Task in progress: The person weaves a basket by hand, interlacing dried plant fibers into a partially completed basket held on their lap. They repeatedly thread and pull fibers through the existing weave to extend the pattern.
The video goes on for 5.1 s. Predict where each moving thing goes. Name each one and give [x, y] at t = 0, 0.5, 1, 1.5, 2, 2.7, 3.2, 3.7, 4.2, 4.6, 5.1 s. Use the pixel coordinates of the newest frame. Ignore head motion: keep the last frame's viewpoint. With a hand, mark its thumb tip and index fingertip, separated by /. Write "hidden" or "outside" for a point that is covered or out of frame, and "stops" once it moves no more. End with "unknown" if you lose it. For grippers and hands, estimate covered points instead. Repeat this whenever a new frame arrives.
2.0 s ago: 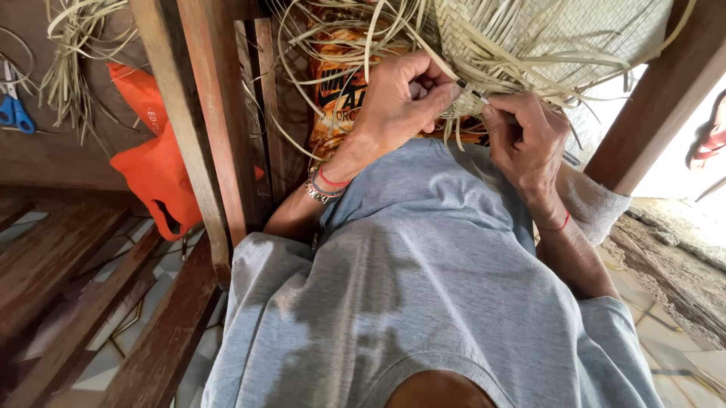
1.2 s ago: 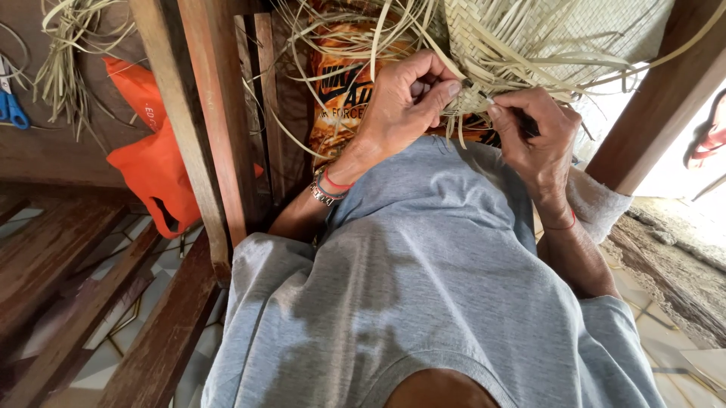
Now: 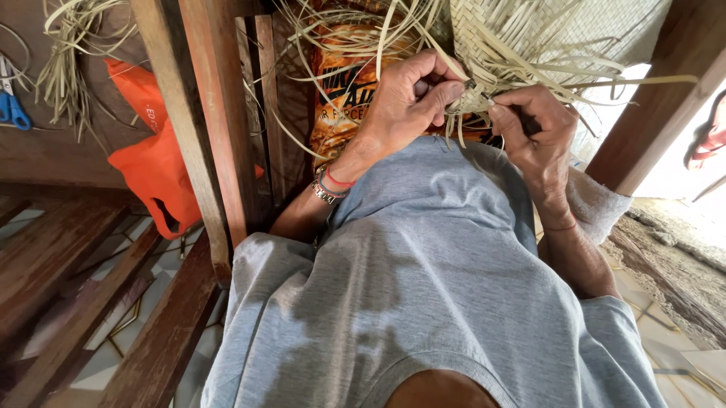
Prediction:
partially woven straw basket: [535, 45] [535, 44] [537, 41] [537, 41] [537, 44] [537, 45] [539, 44] [546, 36] [502, 27] [511, 28] [518, 26]
thin metal weaving tool: [495, 103] [492, 102] [494, 103] [493, 103] [495, 103] [493, 104] [494, 104] [530, 126] hidden hidden hidden
left hand: [462, 86]/[456, 91] [461, 87]/[456, 91] [464, 85]/[457, 93] [468, 82]/[461, 90] [471, 84]/[460, 91] [472, 85]/[458, 89] [462, 80]/[450, 88] [464, 141]/[436, 96] [444, 107]/[446, 96] [442, 95]/[444, 100] [445, 95]/[428, 80]
right hand: [498, 102]/[497, 106] [496, 104]/[498, 106] [492, 106]/[491, 108] [491, 104]/[489, 109] [497, 103]/[493, 108] [497, 104]/[495, 108] [496, 104]/[490, 94] [514, 113]/[507, 100] [480, 123]/[459, 103] [497, 139]/[465, 105] [506, 160]/[480, 127]

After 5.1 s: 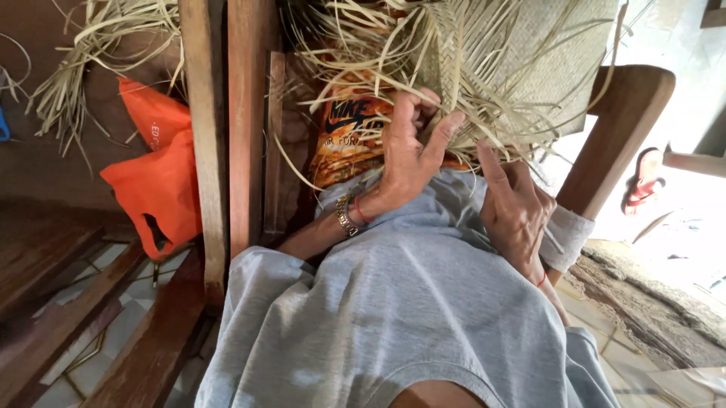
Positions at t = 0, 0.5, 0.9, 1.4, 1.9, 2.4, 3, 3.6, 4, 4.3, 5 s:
partially woven straw basket: [508, 68] [512, 78] [520, 79] [536, 81] [520, 78] [510, 95] [503, 98] [501, 98] [492, 82] [489, 82] [475, 88]
thin metal weaving tool: hidden hidden hidden hidden hidden [601, 233] [480, 166] [506, 198] [529, 207] [545, 207] [478, 176]
left hand: [456, 114]/[441, 102] [457, 114]/[459, 104] [460, 105]/[460, 95] [416, 70]/[383, 6] outside [457, 148]/[435, 111] [455, 143]/[446, 144] [440, 120]/[427, 121] [413, 104]/[408, 88] [417, 105]/[411, 102] [410, 120]/[409, 117]
right hand: [503, 173]/[481, 144] [501, 175]/[481, 147] [528, 193]/[510, 167] [547, 190]/[538, 163] [523, 177]/[524, 182] [516, 189]/[522, 177] [468, 159]/[472, 158] [494, 192]/[508, 194] [529, 207]/[535, 213] [519, 183]/[519, 174] [455, 172]/[460, 170]

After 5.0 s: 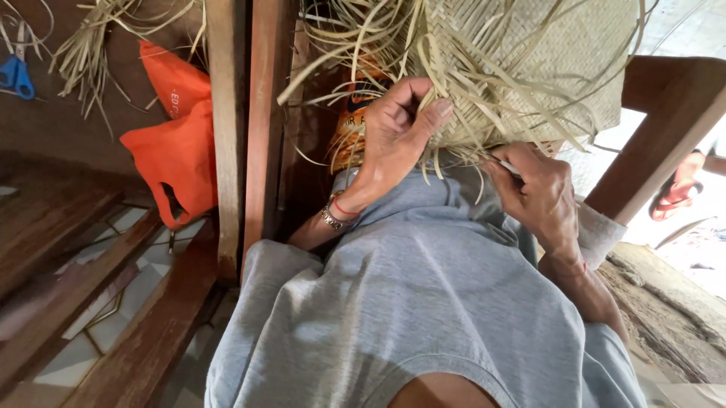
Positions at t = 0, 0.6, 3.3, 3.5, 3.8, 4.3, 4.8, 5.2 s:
partially woven straw basket: [522, 70] [527, 64] [525, 80] [530, 82] [530, 87] stops
thin metal weaving tool: [508, 168] [526, 188] hidden hidden [610, 237] [593, 233] hidden hidden
left hand: [444, 103]/[443, 99] [458, 106]/[452, 107] [449, 100]/[454, 122] [453, 101]/[441, 129] [465, 113]/[441, 142] [470, 118]/[452, 141] [461, 112]/[450, 134] [461, 109]/[465, 127]
right hand: [484, 161]/[489, 160] [508, 189]/[515, 189] unknown

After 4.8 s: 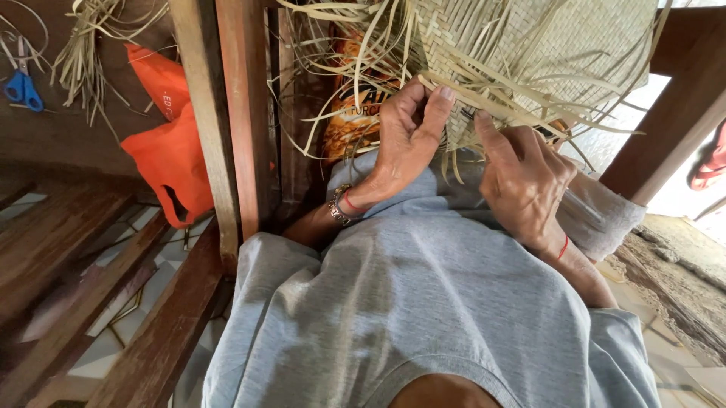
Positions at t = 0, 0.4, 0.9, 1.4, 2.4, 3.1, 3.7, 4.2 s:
partially woven straw basket: [524, 59] [524, 60] [525, 61] [532, 62] [548, 49] [542, 57] [536, 58] [535, 59]
thin metal weaving tool: hidden hidden hidden [523, 170] [506, 125] stops
left hand: [447, 92]/[438, 116] [448, 87]/[455, 107] [454, 100]/[461, 119] [476, 108]/[480, 118] [382, 183]/[388, 162] [464, 115]/[460, 120] [469, 105]/[459, 114] [471, 108]/[465, 114]
right hand: [517, 137]/[481, 115] [496, 133]/[478, 118] [499, 136]/[489, 137] [510, 136]/[490, 132] [502, 121]/[497, 117] [500, 122]/[497, 116] [505, 120]/[503, 117] [506, 119]/[500, 118]

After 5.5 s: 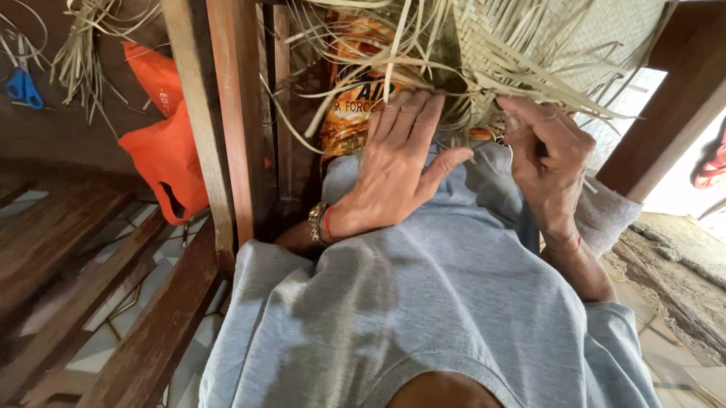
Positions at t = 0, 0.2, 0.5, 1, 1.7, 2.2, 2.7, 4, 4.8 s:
partially woven straw basket: [539, 54] [540, 47] [538, 37] [532, 47] [518, 35] [533, 26] [547, 31] [556, 56] [548, 59]
left hand: [470, 153]/[443, 99] [476, 133]/[461, 87] [481, 105]/[472, 120] [462, 90]/[455, 109] [433, 59]/[428, 85] [453, 68]/[433, 80] [469, 75]/[465, 76] [480, 74]/[461, 103] [468, 73]/[450, 107]
right hand: [513, 114]/[503, 99] [511, 117]/[503, 99] [510, 122]/[494, 103] [535, 157]/[507, 119] [598, 202]/[568, 171] [674, 218]/[654, 223] outside/[715, 228] [535, 124]/[503, 98] [522, 134]/[497, 102]

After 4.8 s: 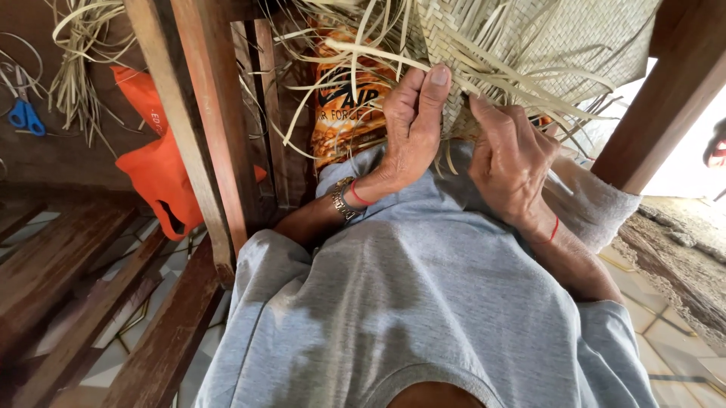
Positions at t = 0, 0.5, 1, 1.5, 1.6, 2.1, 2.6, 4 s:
thin metal weaving tool: hidden [518, 132] [511, 119] [508, 114] [506, 113] [511, 115] [510, 115] hidden
left hand: [441, 76]/[427, 110] [437, 100]/[444, 91] [466, 137]/[461, 150] [462, 96]/[454, 110] [461, 93]/[451, 108] [468, 88]/[455, 100] [477, 99]/[463, 103] [472, 88]/[451, 103]
right hand: [508, 131]/[478, 101] [505, 114]/[495, 109] [507, 112]/[498, 109] [505, 106]/[502, 105] [504, 108]/[503, 107] [502, 109]/[503, 109] [505, 112]/[502, 115] [502, 112]/[489, 118]

